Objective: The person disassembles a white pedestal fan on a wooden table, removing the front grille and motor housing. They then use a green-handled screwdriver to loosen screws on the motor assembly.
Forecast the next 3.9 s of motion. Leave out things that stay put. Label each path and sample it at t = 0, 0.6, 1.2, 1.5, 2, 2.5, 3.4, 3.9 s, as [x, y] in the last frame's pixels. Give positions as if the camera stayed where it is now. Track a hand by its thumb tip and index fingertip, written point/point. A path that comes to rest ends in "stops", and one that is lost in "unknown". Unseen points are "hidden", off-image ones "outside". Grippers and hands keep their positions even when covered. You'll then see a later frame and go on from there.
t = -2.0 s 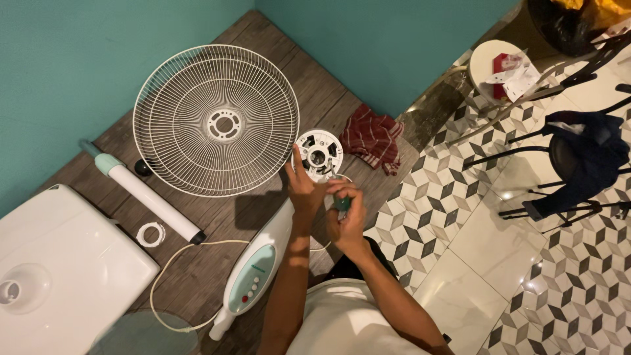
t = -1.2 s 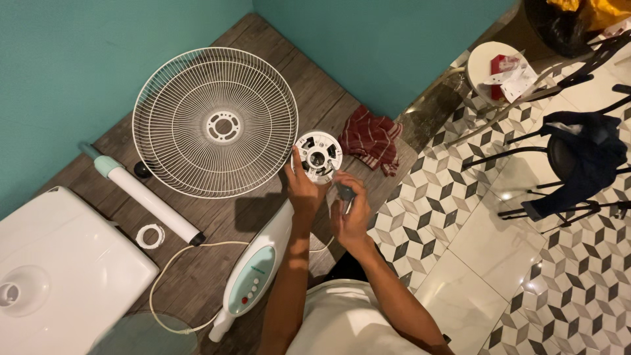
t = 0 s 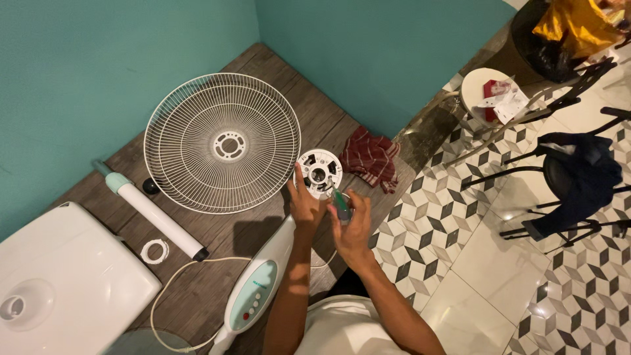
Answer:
left hand: [330, 196]/[294, 162] [335, 194]/[297, 164] [314, 192]/[296, 159] [332, 197]/[297, 161] [329, 198]/[296, 161] [327, 190]/[296, 161] [329, 188]/[296, 160] [331, 193]/[296, 161]
right hand: [330, 206]/[350, 190] [332, 211]/[341, 212] [333, 207]/[348, 203] [339, 214]/[341, 203] [342, 201]/[350, 190] [329, 210]/[351, 205] [335, 206]/[355, 194] [338, 206]/[349, 198]

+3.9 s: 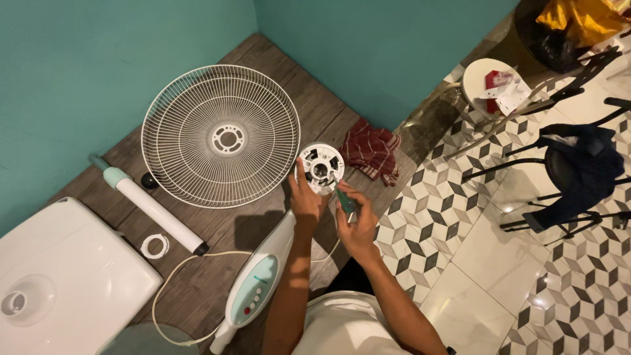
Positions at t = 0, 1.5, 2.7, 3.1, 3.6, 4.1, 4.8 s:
right hand: [338, 202]/[349, 194] [332, 205]/[348, 198] [329, 202]/[348, 199] [328, 204]/[347, 202] [328, 207]/[340, 194] [324, 207]/[334, 206] [334, 200]/[349, 192]

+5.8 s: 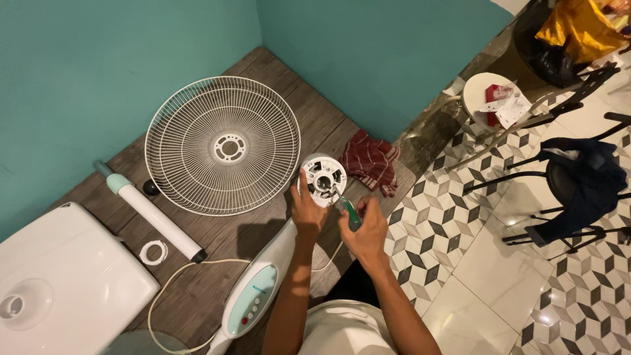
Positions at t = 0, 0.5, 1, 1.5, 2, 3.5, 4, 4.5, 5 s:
right hand: [345, 210]/[360, 204] [340, 219]/[346, 208] [332, 215]/[350, 202] [336, 224]/[347, 215] [337, 219]/[352, 206] [339, 208]/[356, 201] [341, 205]/[355, 206] [339, 216]/[346, 209] [336, 209]/[353, 198]

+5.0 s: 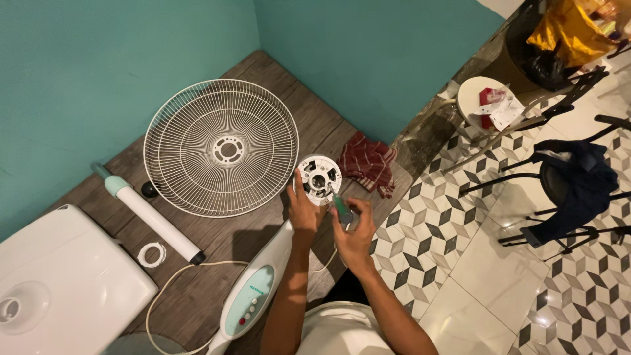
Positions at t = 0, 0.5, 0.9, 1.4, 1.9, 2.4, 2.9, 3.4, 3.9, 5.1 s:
right hand: [334, 210]/[350, 199] [335, 211]/[351, 211] [335, 214]/[352, 204] [341, 207]/[354, 207] [332, 217]/[344, 213] [329, 218]/[340, 204] [328, 216]/[336, 199] [325, 215]/[343, 203] stops

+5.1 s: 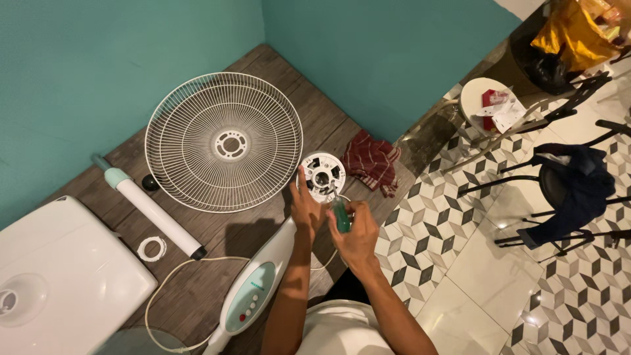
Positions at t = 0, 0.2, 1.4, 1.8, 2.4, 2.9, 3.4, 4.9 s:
left hand: [330, 198]/[298, 168] [332, 198]/[296, 167] [333, 193]/[298, 168] [331, 199]/[297, 170] [331, 197]/[298, 167] [329, 198]/[296, 168] [328, 198]/[297, 168] [315, 198]/[297, 167]
right hand: [331, 211]/[347, 206] [331, 212]/[347, 204] [329, 212]/[346, 209] [333, 209]/[349, 201] [332, 210]/[353, 204] [335, 211]/[350, 204] [332, 220]/[340, 208] [333, 224]/[336, 213]

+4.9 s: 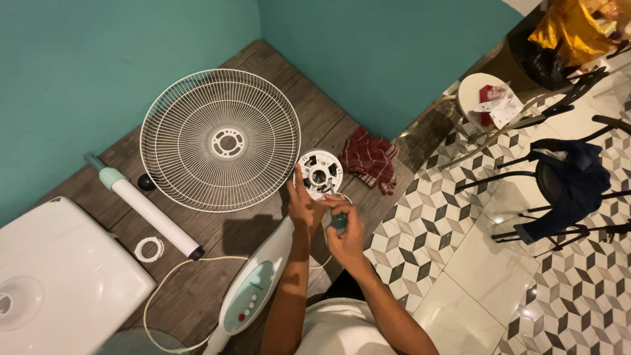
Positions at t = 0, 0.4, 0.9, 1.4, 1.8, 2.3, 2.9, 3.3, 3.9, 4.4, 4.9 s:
green-handled screwdriver: [337, 216] [335, 211] [337, 211] [333, 207] [334, 216] [341, 213] [333, 215] [333, 217] [342, 212] [341, 204] [341, 204]
left hand: [313, 196]/[295, 165] [325, 197]/[295, 165] [317, 192]/[295, 165] [320, 193]/[296, 167] [322, 201]/[298, 166] [316, 193]/[297, 163] [315, 195]/[294, 167] [321, 195]/[297, 167] [309, 195]/[298, 167] [328, 198]/[296, 167] [327, 195]/[297, 165]
right hand: [331, 223]/[334, 212] [325, 210]/[338, 204] [326, 211]/[338, 205] [327, 211]/[341, 202] [324, 219]/[335, 211] [333, 219]/[342, 209] [321, 218]/[327, 212] [323, 219]/[331, 208] [338, 218]/[343, 206] [331, 206]/[348, 200] [330, 202]/[348, 197]

